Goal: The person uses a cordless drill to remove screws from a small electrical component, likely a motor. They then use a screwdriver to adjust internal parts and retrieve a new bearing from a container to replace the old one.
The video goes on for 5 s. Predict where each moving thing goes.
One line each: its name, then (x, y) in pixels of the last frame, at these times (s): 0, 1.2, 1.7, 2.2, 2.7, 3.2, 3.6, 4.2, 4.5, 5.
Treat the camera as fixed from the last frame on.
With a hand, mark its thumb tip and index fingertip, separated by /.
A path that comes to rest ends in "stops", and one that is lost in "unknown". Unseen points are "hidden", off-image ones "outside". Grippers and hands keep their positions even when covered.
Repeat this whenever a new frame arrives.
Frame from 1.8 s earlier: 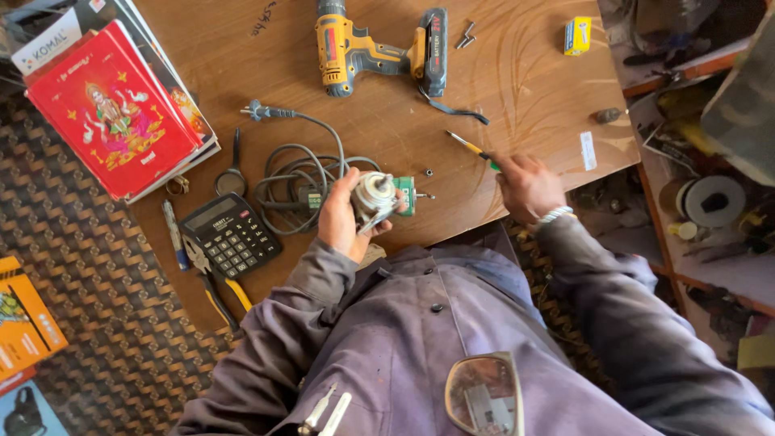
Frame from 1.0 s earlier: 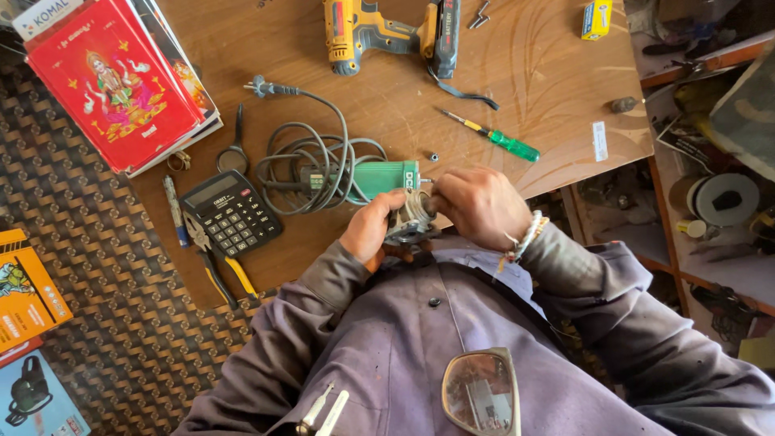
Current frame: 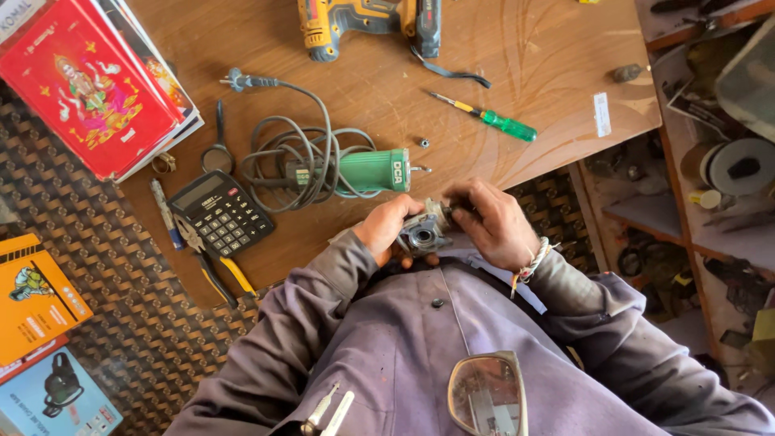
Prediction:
silver metal gear housing: (424, 230) (521, 95) (543, 38) stops
small metal pinion gear: (424, 143) hidden hidden hidden (442, 94) (489, 117) (436, 96) (382, 65) stops
left hand: (418, 203)/(441, 219) (417, 125)/(407, 121) (380, 130)/(369, 126) (386, 110)/(376, 112) (430, 98)/(437, 90) (475, 124)/(471, 109) (429, 100)/(422, 99) (357, 85)/(350, 81) (373, 210)/(369, 208) (380, 296)/(373, 296)
right hand: (456, 212)/(451, 192) (468, 156)/(477, 111) (482, 153)/(496, 114) (486, 146)/(498, 113) (499, 138)/(513, 104) (497, 145)/(507, 115) (496, 155)/(503, 128) (507, 166)/(514, 141) (476, 186)/(475, 162) (495, 218)/(488, 219)

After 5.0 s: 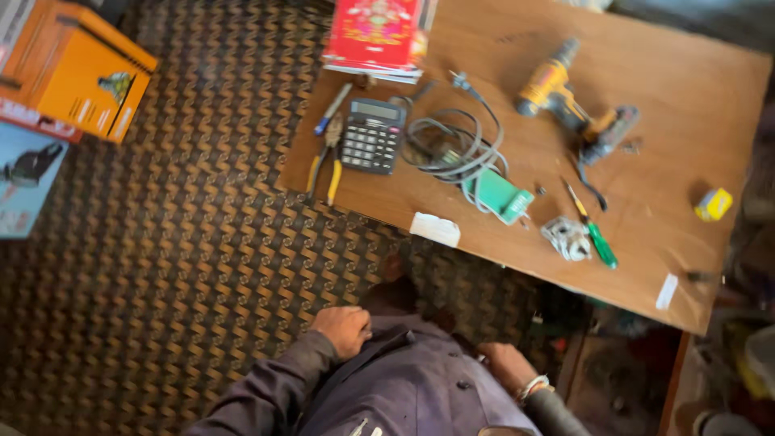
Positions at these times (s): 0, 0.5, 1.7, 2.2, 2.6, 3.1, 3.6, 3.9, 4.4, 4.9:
clear plastic jar: hidden hidden outside outside outside outside outside outside outside (32, 111)
left hand: (371, 335)/(363, 330) (295, 313)/(287, 311) (137, 112)/(147, 132) (108, 5)/(108, 32) outside outside outside outside (213, 13)/(219, 42) (229, 179)/(224, 189)
right hand: (485, 359)/(477, 356) (382, 298)/(379, 297) (180, 73)/(193, 64) outside outside outside outside outside outside (30, 173)/(79, 236)

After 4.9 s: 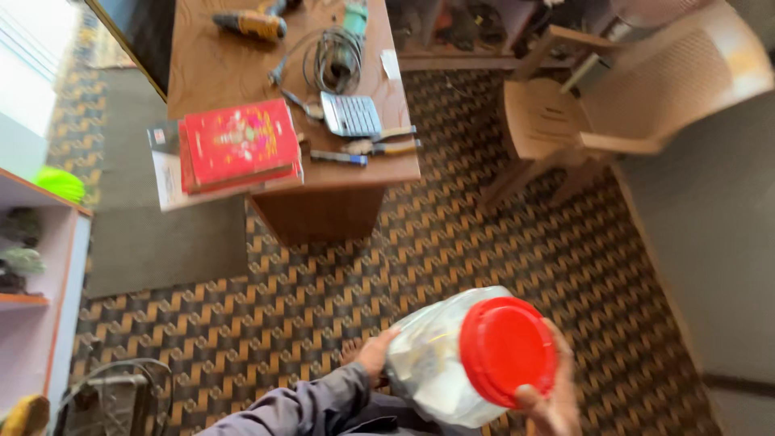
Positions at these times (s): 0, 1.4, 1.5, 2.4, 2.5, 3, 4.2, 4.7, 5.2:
clear plastic jar: (454, 357) outside outside (301, 48) (302, 49) (296, 69) (283, 90) (272, 97) (332, 109)
red round jar lid: (509, 351) (258, 12) (263, 1) (241, 79) (247, 83) (247, 95) (221, 151) (356, 322) (356, 322)
left hand: (395, 328)/(407, 340) (290, 78)/(215, 27) (287, 58)/(222, 8) (243, 45)/(183, 80) (248, 50)/(195, 78) (259, 54)/(198, 54) (267, 33)/(186, 24) (240, 182)/(205, 192) (385, 112)/(314, 163)
right hand: (522, 385)/(542, 322) (303, 111)/(229, 32) (298, 108)/(229, 27) (305, 115)/(242, 40) (307, 115)/(245, 39) (307, 115)/(248, 48) (310, 117)/(249, 47) (317, 112)/(258, 42) (368, 119)/(322, 81)

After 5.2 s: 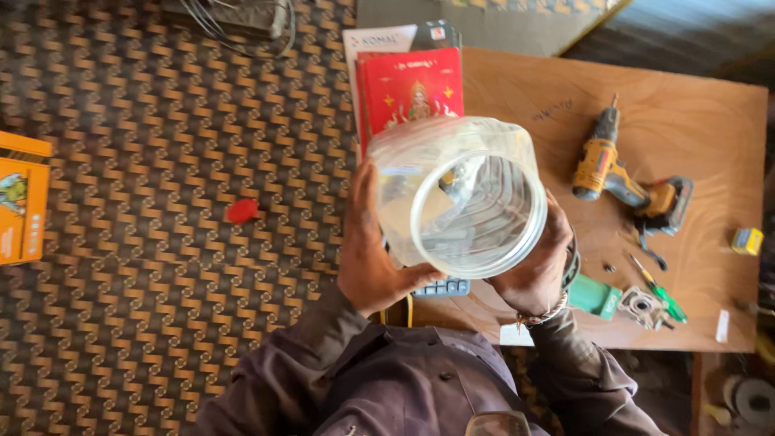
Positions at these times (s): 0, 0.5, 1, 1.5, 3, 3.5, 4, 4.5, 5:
clear plastic jar: (454, 194) (445, 180) (439, 168) (407, 121) (366, 145) stops
yellow and white gear packet: hidden hidden (441, 181) (556, 238) (563, 237) (563, 237) (573, 238) stops
left hand: (444, 273)/(366, 163) (439, 263)/(359, 156) (437, 247)/(355, 154) (410, 204)/(334, 109) (433, 289)/(419, 269) (594, 272)/(596, 255) (563, 255)/(575, 235) (562, 255)/(590, 230) (564, 248)/(589, 230)
right hand: (466, 251)/(517, 185) (471, 233)/(471, 226) (462, 175)/(458, 171) (624, 266)/(626, 258) (580, 268)/(579, 266) (585, 261)/(591, 253) (596, 239)/(600, 225) stops

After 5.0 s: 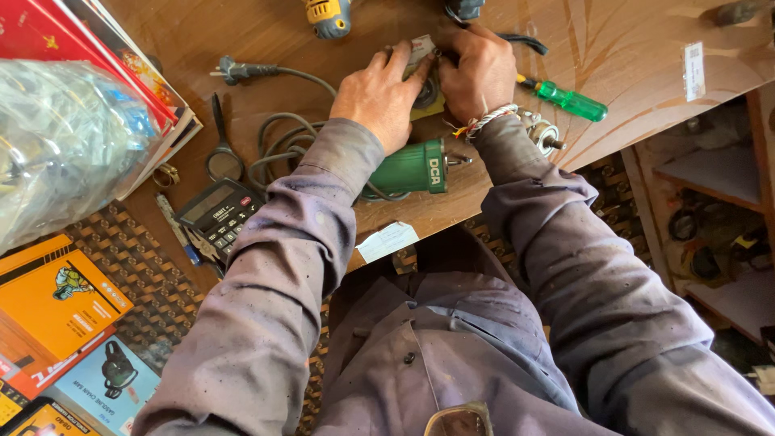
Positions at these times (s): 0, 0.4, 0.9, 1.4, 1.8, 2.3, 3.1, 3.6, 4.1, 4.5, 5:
small metal pinion gear: hidden hidden hidden hidden hidden hidden (431, 49) (407, 69) (364, 108) (222, 253) (191, 343)
yellow and white gear packet: (425, 78) (422, 75) (422, 75) (422, 82) (427, 82) (423, 84) (420, 80) (430, 97) (332, 116) (178, 282) (147, 366)
left hand: (399, 110)/(428, 57) (393, 112)/(413, 50) (399, 97)/(418, 53) (394, 110)/(416, 42) (397, 103)/(414, 47) (397, 108)/(415, 49) (396, 83)/(390, 30) (417, 79)/(402, 64) (319, 143)/(316, 112) outside outside
right hand: (442, 55)/(439, 35) (443, 53)/(440, 37) (436, 54)/(437, 39) (436, 53)/(432, 42) (433, 53)/(435, 34) (428, 54)/(434, 40) (434, 54)/(439, 36) (445, 65)/(446, 53) (378, 119)/(373, 96) (233, 274)/(221, 253) (193, 366)/(170, 351)

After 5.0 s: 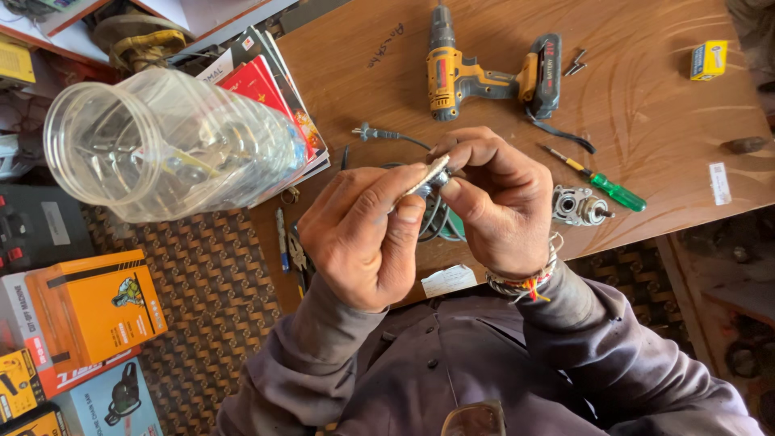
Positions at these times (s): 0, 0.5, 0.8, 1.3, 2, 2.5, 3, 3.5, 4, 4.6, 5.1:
small metal pinion gear: (440, 178) (440, 195) (443, 196) (446, 199) (441, 205) hidden hidden hidden (424, 229) (423, 256) (394, 293)
yellow and white gear packet: (425, 179) (428, 192) (429, 193) (431, 194) (428, 196) (427, 207) (419, 222) (421, 217) (408, 248) (384, 296) (361, 287)
left hand: (417, 190)/(417, 164) (419, 202)/(403, 175) (420, 208)/(407, 178) (421, 211)/(409, 182) (415, 207)/(404, 184) (428, 222)/(412, 189) (433, 243)/(416, 197) (415, 235)/(406, 204) (381, 224)/(400, 221) (356, 271)/(376, 273) (344, 274)/(353, 274)
right hand: (443, 184)/(447, 165) (442, 200)/(444, 185) (442, 201)/(443, 187) (446, 203)/(442, 191) (443, 209)/(439, 194) (452, 217)/(445, 199) (453, 228)/(449, 226) (439, 221)/(438, 221) (432, 234)/(433, 215) (435, 249)/(420, 250) (408, 295)/(397, 295)

